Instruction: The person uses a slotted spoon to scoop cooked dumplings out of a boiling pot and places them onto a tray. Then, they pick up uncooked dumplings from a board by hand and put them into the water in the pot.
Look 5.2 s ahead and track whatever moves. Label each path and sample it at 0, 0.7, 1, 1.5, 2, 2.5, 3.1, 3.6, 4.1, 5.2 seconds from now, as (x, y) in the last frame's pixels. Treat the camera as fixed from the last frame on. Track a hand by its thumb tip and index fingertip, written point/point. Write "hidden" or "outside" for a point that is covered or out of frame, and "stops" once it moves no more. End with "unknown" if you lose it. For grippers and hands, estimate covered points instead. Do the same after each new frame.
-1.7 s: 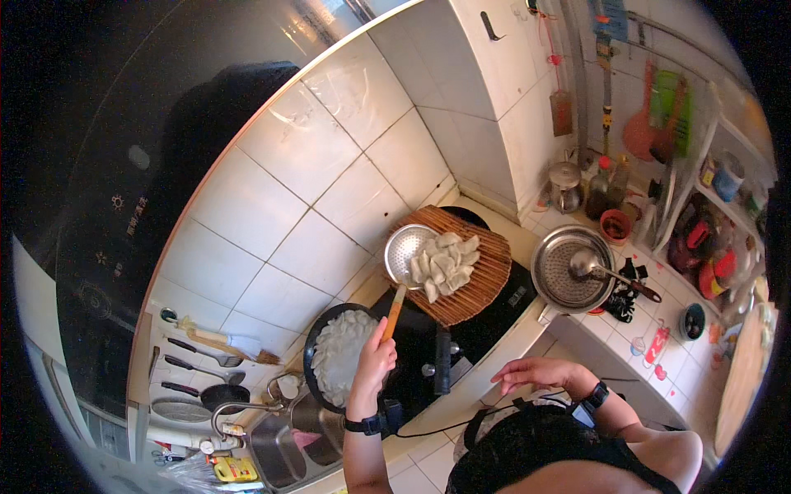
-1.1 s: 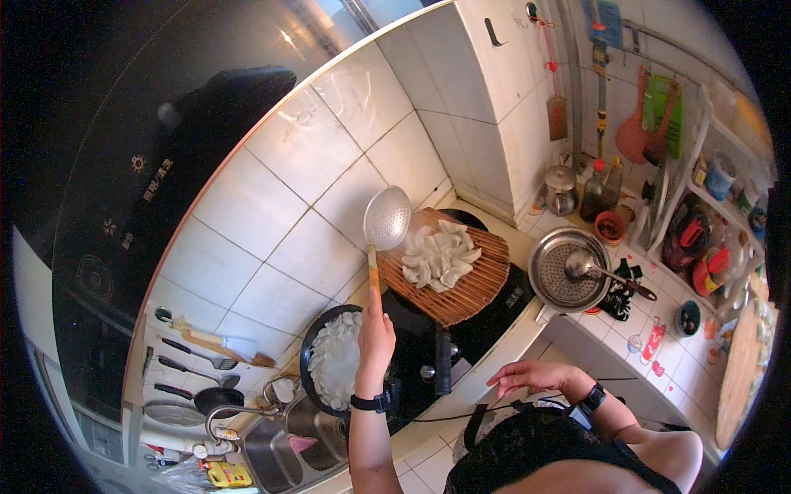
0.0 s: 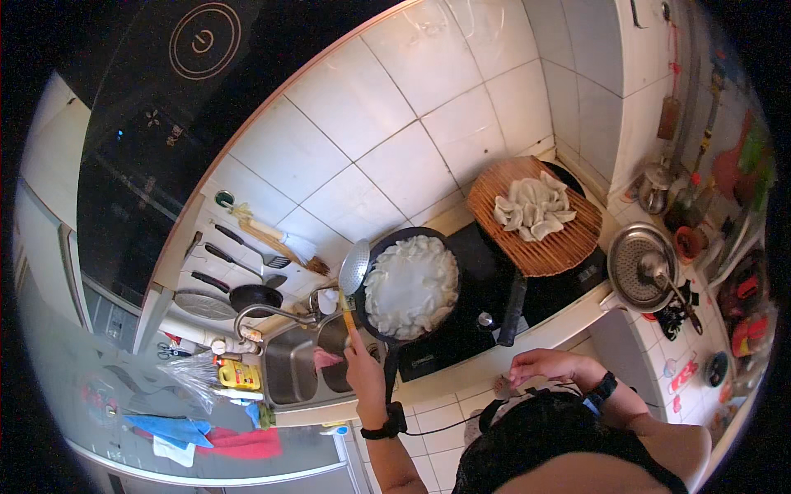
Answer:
slotted spoon with wooden handle: (352, 277) (374, 283) (394, 328) (409, 331) (410, 332) (401, 324) (368, 289) (408, 317) (375, 297) (452, 256)
scoop of boiled dumplings: hidden hidden hidden hidden (426, 275) (409, 278) (374, 258) (420, 297) (385, 269) (466, 233)
left hand: (366, 354)/(351, 329) (379, 343)/(373, 323) (391, 349)/(389, 330) (400, 354)/(400, 335) (396, 353)/(399, 337) (383, 360)/(384, 343) (337, 368)/(338, 345) (364, 379)/(369, 369) (346, 382)/(354, 365) (401, 349)/(401, 323)
right hand: (512, 373)/(510, 381) (514, 369)/(511, 377) (514, 371)/(510, 375) (516, 371)/(510, 375) (517, 373)/(511, 377) (519, 374)/(511, 379) (515, 374)/(509, 381) (518, 373)/(511, 379) (520, 367)/(513, 375) (543, 357)/(536, 359)

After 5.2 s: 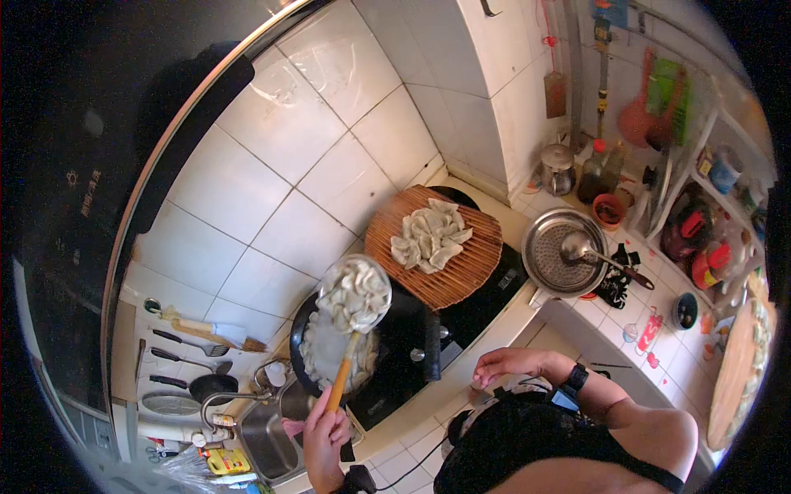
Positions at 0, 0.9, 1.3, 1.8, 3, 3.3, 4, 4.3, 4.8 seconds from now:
slotted spoon with wooden handle: (353, 315) (395, 259) (366, 244) (364, 221) (338, 219) (299, 266) (290, 349) (307, 342) (349, 386)
scoop of boiled dumplings: (355, 294) (427, 247) (392, 237) (399, 226) hidden hidden hidden hidden hidden
left hand: (333, 412)/(328, 388) (359, 344)/(360, 321) (334, 314)/(335, 297) (348, 289)/(343, 270) (341, 310)/(327, 285) (328, 372)/(310, 352) (322, 411)/(303, 394) (334, 400)/(324, 385) (349, 407)/(343, 391)
right hand: (480, 377)/(476, 380) (499, 359)/(492, 365) (497, 360)/(492, 365) (501, 357)/(496, 363) (499, 358)/(494, 364) (484, 372)/(479, 375) (463, 387)/(461, 391) stops

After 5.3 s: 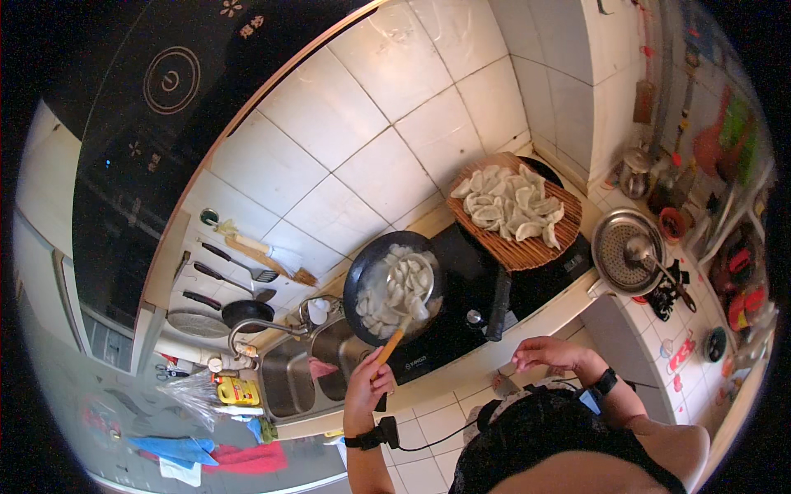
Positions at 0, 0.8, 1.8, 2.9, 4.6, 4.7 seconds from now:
slotted spoon with wooden handle: (410, 303) (361, 291) (441, 236) (621, 205) (350, 276) (350, 277)
steel ladle with dark handle: (651, 261) (651, 261) (642, 265) (662, 265) (653, 279) (652, 280)
scoop of boiled dumplings: (410, 282) (365, 271) (448, 223) (630, 257) stops
left hand: (377, 362)/(381, 346) (330, 369)/(336, 356) (402, 348)/(403, 327) (584, 295)/(587, 264) (323, 349)/(322, 321) (321, 348)/(321, 321)
right hand: (520, 357)/(514, 361) (520, 351)/(514, 358) (675, 304)/(681, 295) (668, 328)/(675, 326) (648, 318)/(651, 319) (647, 319)/(650, 320)

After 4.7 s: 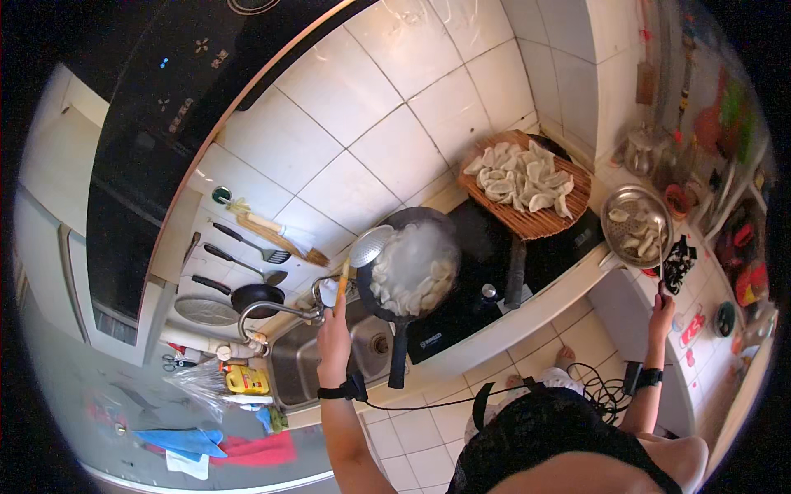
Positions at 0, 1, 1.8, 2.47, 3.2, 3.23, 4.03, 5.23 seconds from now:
slotted spoon with wooden handle: (366, 251) (401, 315) (403, 273) (330, 239) (363, 272) (367, 274) (521, 200) (608, 192)
steel ladle with dark handle: (661, 257) (666, 254) (639, 236) (637, 224) (640, 224) (641, 225) (682, 258) (685, 272)
scoop of boiled dumplings: hidden (425, 276) (400, 259) (330, 217) (370, 250) (374, 252) (604, 189) (649, 210)
left hand: (337, 324)/(337, 296) (373, 333)/(382, 322) (377, 323)/(379, 311) (291, 343)/(297, 321) (336, 357)/(340, 340) (340, 357)/(343, 341) (455, 293)/(458, 269) (579, 237)/(575, 223)
right hand: (658, 295)/(661, 297) (662, 302)/(664, 305) (644, 295)/(647, 297) (640, 282)/(642, 283) (642, 290)/(644, 292) (641, 290)/(643, 292) (656, 316)/(660, 317) (658, 339)/(662, 341)

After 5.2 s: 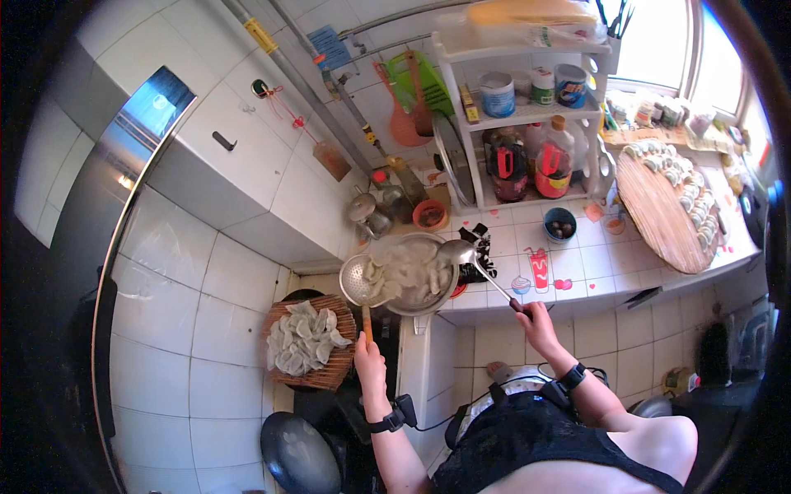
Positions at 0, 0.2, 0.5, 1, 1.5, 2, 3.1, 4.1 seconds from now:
slotted spoon with wooden handle: (363, 287) (368, 292) (364, 289) (355, 264) (359, 276) (351, 281) (308, 483) (311, 465)
left hand: (373, 342)/(365, 332) (377, 354)/(368, 343) (386, 354)/(369, 341) (394, 358)/(371, 339) (394, 373)/(377, 357) (379, 392)/(371, 370) outside outside
right hand: (518, 315)/(524, 309) (519, 311)/(525, 307) (517, 311)/(523, 306) (521, 304)/(526, 298) (540, 272)/(540, 260) (536, 264)/(537, 254) (443, 417)/(444, 418) (425, 406)/(430, 407)

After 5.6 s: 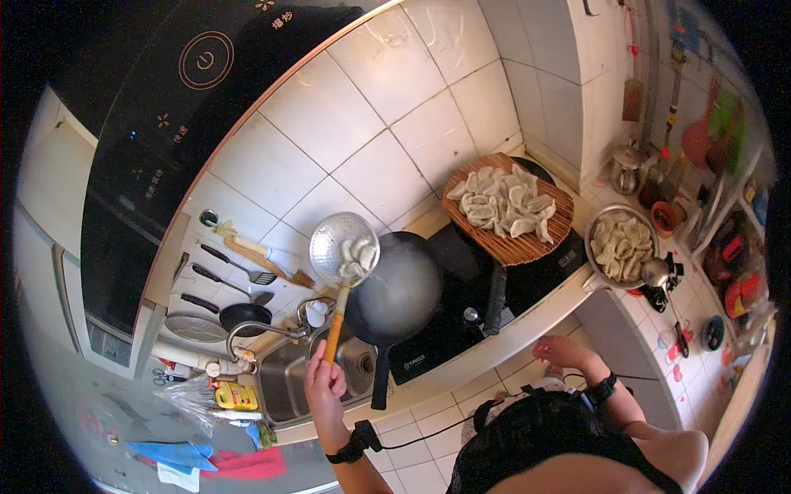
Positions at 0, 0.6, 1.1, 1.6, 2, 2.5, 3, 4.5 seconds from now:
slotted spoon with wooden handle: (342, 259) (373, 293) (377, 305) (503, 203) (631, 232) (617, 234) (622, 237) (599, 200)
small scoop of boiled dumplings: (356, 257) (380, 295) (380, 305) (505, 215) (633, 239) (622, 249) hidden hidden
left hand: (325, 361)/(324, 343) (358, 378)/(358, 364) (372, 378)/(370, 366) (456, 314)/(457, 293) (564, 282)/(567, 267) (564, 273)/(564, 257) (569, 274)/(571, 261) (567, 246)/(563, 234)
right hand: (535, 356)/(537, 353) (524, 357)/(525, 354) (499, 383)/(495, 386) (553, 354)/(548, 361) (608, 358)/(595, 374) (611, 357)/(597, 375) (609, 362)/(593, 375) (619, 362)/(606, 376)

